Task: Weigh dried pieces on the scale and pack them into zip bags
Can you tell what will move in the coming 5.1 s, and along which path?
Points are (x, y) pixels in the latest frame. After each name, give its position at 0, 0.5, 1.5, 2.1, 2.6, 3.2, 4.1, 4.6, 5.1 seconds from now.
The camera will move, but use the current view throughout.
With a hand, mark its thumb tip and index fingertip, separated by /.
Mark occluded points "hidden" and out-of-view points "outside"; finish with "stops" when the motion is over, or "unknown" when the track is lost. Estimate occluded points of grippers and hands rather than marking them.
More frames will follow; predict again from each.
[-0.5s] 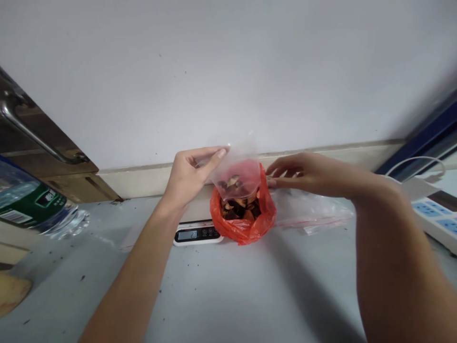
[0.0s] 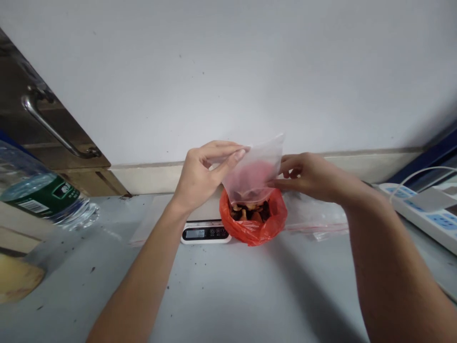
clear zip bag with red seal: (252, 171) (230, 173) (148, 224) (163, 230) (168, 231) stops
clear zip bag with red seal: (314, 212) (314, 212) (314, 212) (314, 212) (316, 204) (316, 164) (215, 189) (213, 194) (214, 194)
left hand: (247, 153)/(254, 154) (226, 146)/(226, 150) (149, 214)/(152, 206) (176, 218)/(179, 198) (236, 184)/(243, 186) (233, 171)/(233, 163) (189, 163)/(186, 153) (223, 197)/(223, 208) (222, 197)/(222, 205)
right hand: (267, 183)/(271, 189) (249, 171)/(264, 169) (152, 248)/(155, 249) (164, 268)/(154, 267) (298, 181)/(305, 185) (324, 143)/(331, 136) (231, 195)/(243, 195) (212, 197)/(231, 198) (228, 198)/(232, 183)

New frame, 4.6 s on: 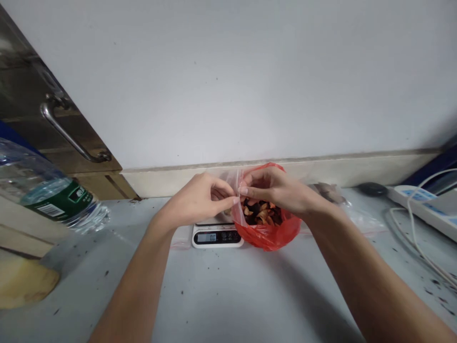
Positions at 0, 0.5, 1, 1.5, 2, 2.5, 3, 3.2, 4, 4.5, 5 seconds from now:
clear zip bag with red seal: (227, 197) (229, 197) (225, 199) (222, 200) (227, 195) (235, 180) (263, 178) (260, 170) (235, 171) (150, 206) (161, 227)
left hand: (238, 200)/(238, 212) (236, 200)/(237, 208) (240, 201)/(241, 208) (230, 203)/(236, 208) (216, 180)/(217, 184) (217, 162)/(219, 164) (231, 166)/(224, 153) (240, 163)/(233, 148) (225, 157)/(224, 160) (149, 191)/(139, 210) (168, 215)/(163, 210)
right hand: (230, 200)/(247, 201) (244, 201)/(246, 186) (242, 202)/(247, 188) (240, 198)/(247, 186) (256, 184)/(259, 183) (235, 196)/(233, 166) (287, 199)/(305, 207) (293, 200)/(321, 203) (260, 183)/(268, 177) (164, 203)/(158, 203) (161, 252)/(162, 252)

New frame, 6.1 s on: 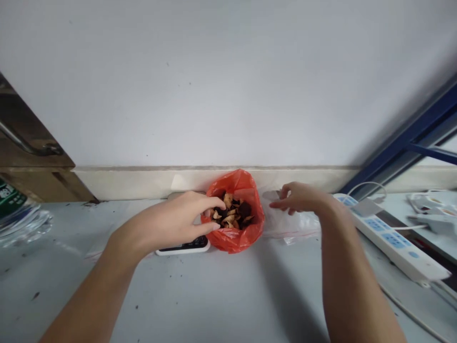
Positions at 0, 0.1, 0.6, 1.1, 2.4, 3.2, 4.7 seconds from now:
clear zip bag with red seal: (289, 214) (286, 215) (280, 209) (232, 194) (188, 203) (186, 208) (226, 184)
left hand: (216, 224)/(223, 220) (218, 224)/(223, 223) (216, 223)/(221, 218) (192, 168)/(192, 144) (200, 212)/(201, 221) (190, 210)/(192, 222) (208, 165)/(207, 166)
right hand: (272, 206)/(281, 204) (274, 207)/(275, 203) (271, 193)/(268, 189) (237, 175)/(259, 174) (183, 212)/(208, 212) (182, 214)/(203, 214) (267, 204)/(280, 221)

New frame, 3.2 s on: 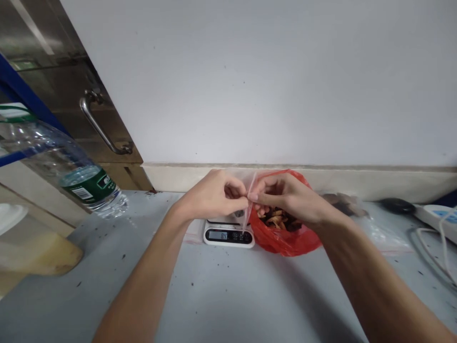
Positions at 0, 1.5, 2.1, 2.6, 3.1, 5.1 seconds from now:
clear zip bag with red seal: (239, 200) (284, 179) (330, 172) (280, 174) (199, 186) (185, 228)
left hand: (241, 203)/(244, 214) (258, 160)/(255, 161) (289, 152)/(287, 149) (259, 153)/(245, 159) (171, 174)/(171, 179) (277, 210)/(279, 217)
right hand: (240, 205)/(257, 208) (338, 204)/(349, 226) (318, 193)/(323, 197) (295, 185)/(297, 171) (220, 183)/(225, 176) (328, 202)/(340, 195)

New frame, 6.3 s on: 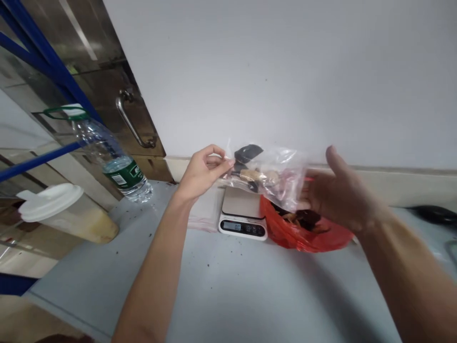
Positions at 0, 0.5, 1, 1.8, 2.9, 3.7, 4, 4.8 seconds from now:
clear zip bag with red seal: (266, 175) (243, 184) (243, 195) (243, 197) (272, 169) (326, 168) (315, 158) (195, 201)
left hand: (237, 161)/(226, 161) (226, 174)/(224, 167) (257, 195)/(254, 201) (257, 197)/(250, 201) (240, 155)/(238, 146) (291, 148)/(287, 138) (270, 133)/(271, 132) unknown
right hand: (302, 146)/(285, 180) (253, 187)/(276, 196) (247, 183)/(267, 195) (260, 193)/(268, 187) (271, 183)/(271, 150) (335, 186)/(332, 177) (318, 181)/(323, 184) (187, 215)/(187, 219)

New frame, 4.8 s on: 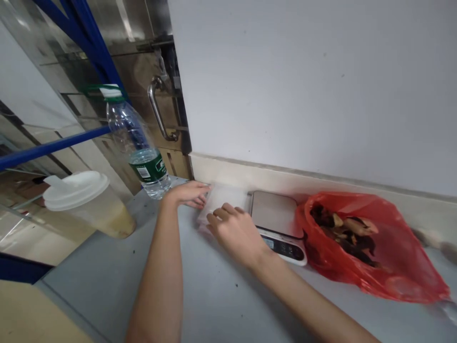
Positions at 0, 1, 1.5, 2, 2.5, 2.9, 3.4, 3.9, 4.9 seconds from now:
clear zip bag with red seal: (225, 206) (228, 210) (230, 216) (230, 216) (248, 217) stops
clear zip bag with red seal: (439, 265) (439, 265) (439, 265) (439, 265) (439, 265) (449, 264) outside (363, 201) (313, 228)
right hand: (213, 221)/(212, 225) (222, 237)/(210, 233) (228, 249)/(214, 238) (324, 234)/(299, 226) (430, 229)/(431, 227) (426, 243)/(447, 244) outside (451, 171)/(374, 208) (343, 226)/(350, 231)

